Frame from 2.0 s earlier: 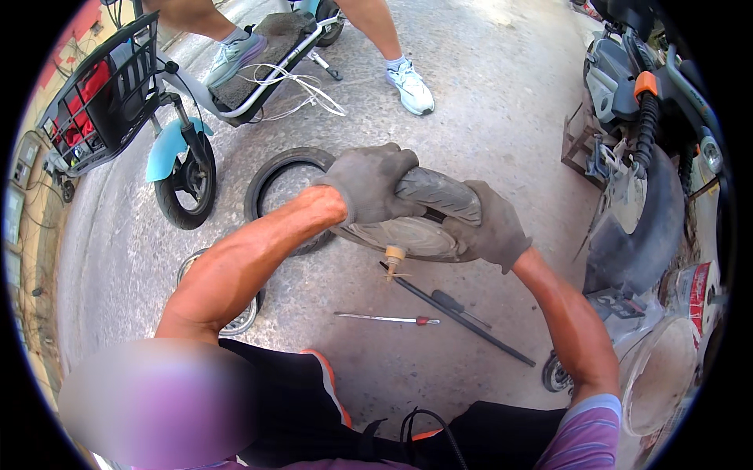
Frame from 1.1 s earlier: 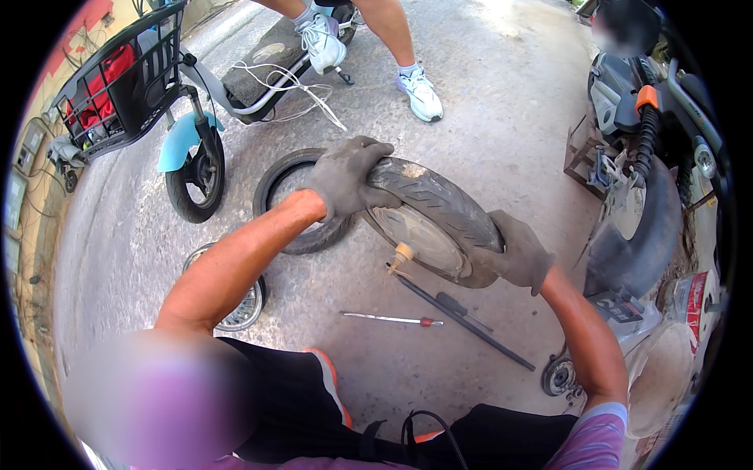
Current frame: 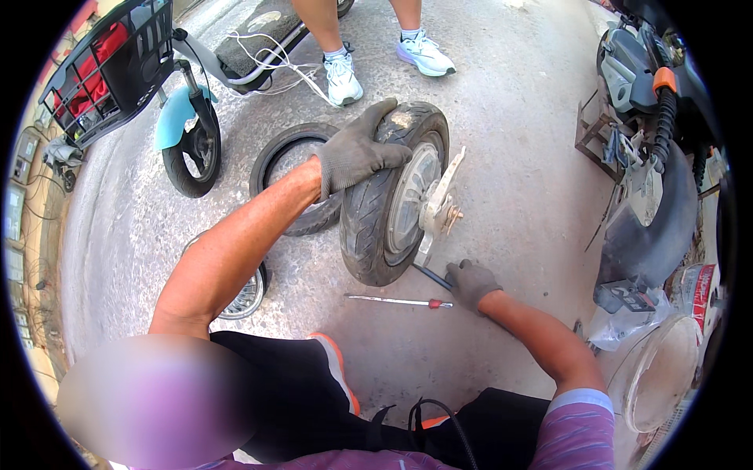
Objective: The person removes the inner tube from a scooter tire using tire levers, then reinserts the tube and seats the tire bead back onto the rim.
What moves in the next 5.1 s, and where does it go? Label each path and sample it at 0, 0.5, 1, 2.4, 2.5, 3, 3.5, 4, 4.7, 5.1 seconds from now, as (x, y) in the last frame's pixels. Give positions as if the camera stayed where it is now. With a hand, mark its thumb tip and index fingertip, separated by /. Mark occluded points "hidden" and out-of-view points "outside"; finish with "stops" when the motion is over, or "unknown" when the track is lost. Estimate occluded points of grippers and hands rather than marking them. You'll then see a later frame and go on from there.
scooter wheel with worn tire and hub motor: (397, 195) (404, 196) (419, 198) (440, 201) (439, 200) (431, 196) (436, 196) stops
screwdriver with blue-gray handle: (467, 280) (512, 202) (508, 176) (545, 200) (544, 197) (526, 184) (509, 180) (525, 181) (522, 166) (536, 157)
left hand: (411, 158)/(391, 104) (415, 174)/(413, 110) (446, 183)/(426, 117) (459, 188)/(442, 139) (455, 189)/(439, 136) (452, 182)/(433, 138) (458, 191)/(440, 144) (462, 196)/(446, 150) stops
right hand: (454, 285)/(452, 271) (535, 168)/(536, 186) (540, 188)/(526, 185) (556, 209)/(551, 186) (553, 207)/(548, 183) (530, 206)/(512, 169) (526, 195)/(507, 166) (530, 189)/(520, 183) (514, 183)/(518, 181) (541, 167)/(528, 155)

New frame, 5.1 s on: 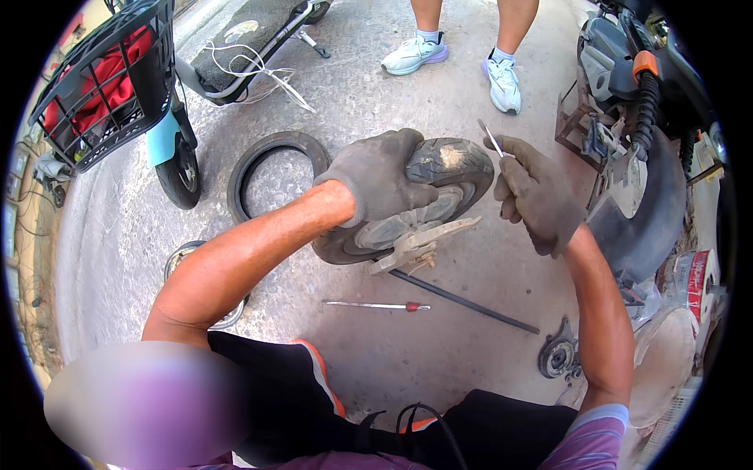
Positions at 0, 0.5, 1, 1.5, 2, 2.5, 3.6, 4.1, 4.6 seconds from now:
screwdriver with blue-gray handle: (501, 156) (529, 195) (511, 189) (472, 178) (490, 188) (470, 189) (461, 182) (465, 178) (498, 182)
right hand: (509, 166)/(496, 154) (519, 191)/(507, 163) (510, 193)/(498, 167) (476, 186)/(458, 152) (492, 197)/(480, 166) (493, 194)/(480, 160) (474, 196)/(459, 167) (475, 182)/(471, 176) (504, 189)/(503, 195)

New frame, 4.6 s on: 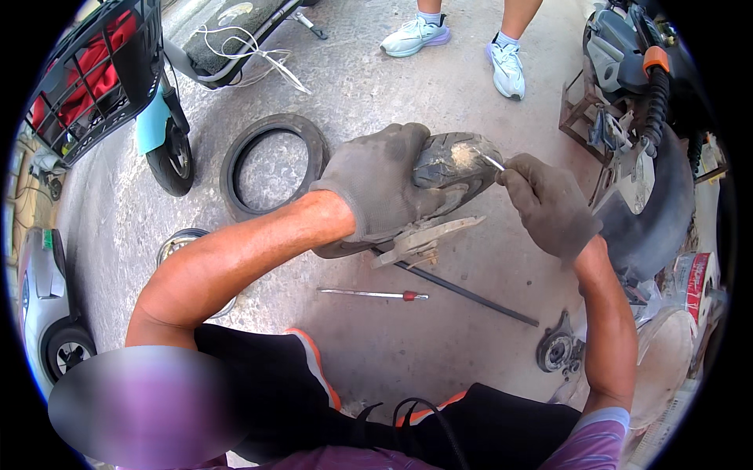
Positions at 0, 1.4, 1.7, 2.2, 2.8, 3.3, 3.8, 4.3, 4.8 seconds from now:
screwdriver with blue-gray handle: (504, 169) (490, 173) (501, 177) (475, 180) (497, 169) (501, 177) (485, 179) (481, 177) (502, 168)
right hand: (510, 176)/(508, 182) (495, 180)/(498, 183) (506, 185)/(507, 189) (491, 187)/(490, 190) (500, 178)/(500, 181) (502, 185)/(503, 191) (495, 187)/(495, 194) (488, 185)/(489, 189) (499, 174)/(499, 179)

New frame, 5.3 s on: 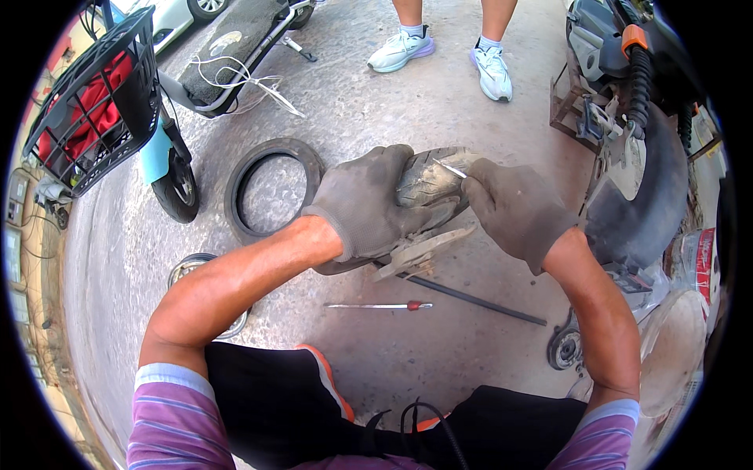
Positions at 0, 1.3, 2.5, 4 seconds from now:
scooter wheel with worn tire and hub motor: (404, 210) (396, 206) (383, 200) (399, 207)
left hand: (421, 214)/(401, 157) (419, 205)/(398, 149) (387, 184)/(369, 143) (383, 212)/(372, 158)
right hand: (475, 182)/(479, 184) (474, 176)/(478, 178) (463, 191)/(467, 179) (428, 208)/(437, 159)

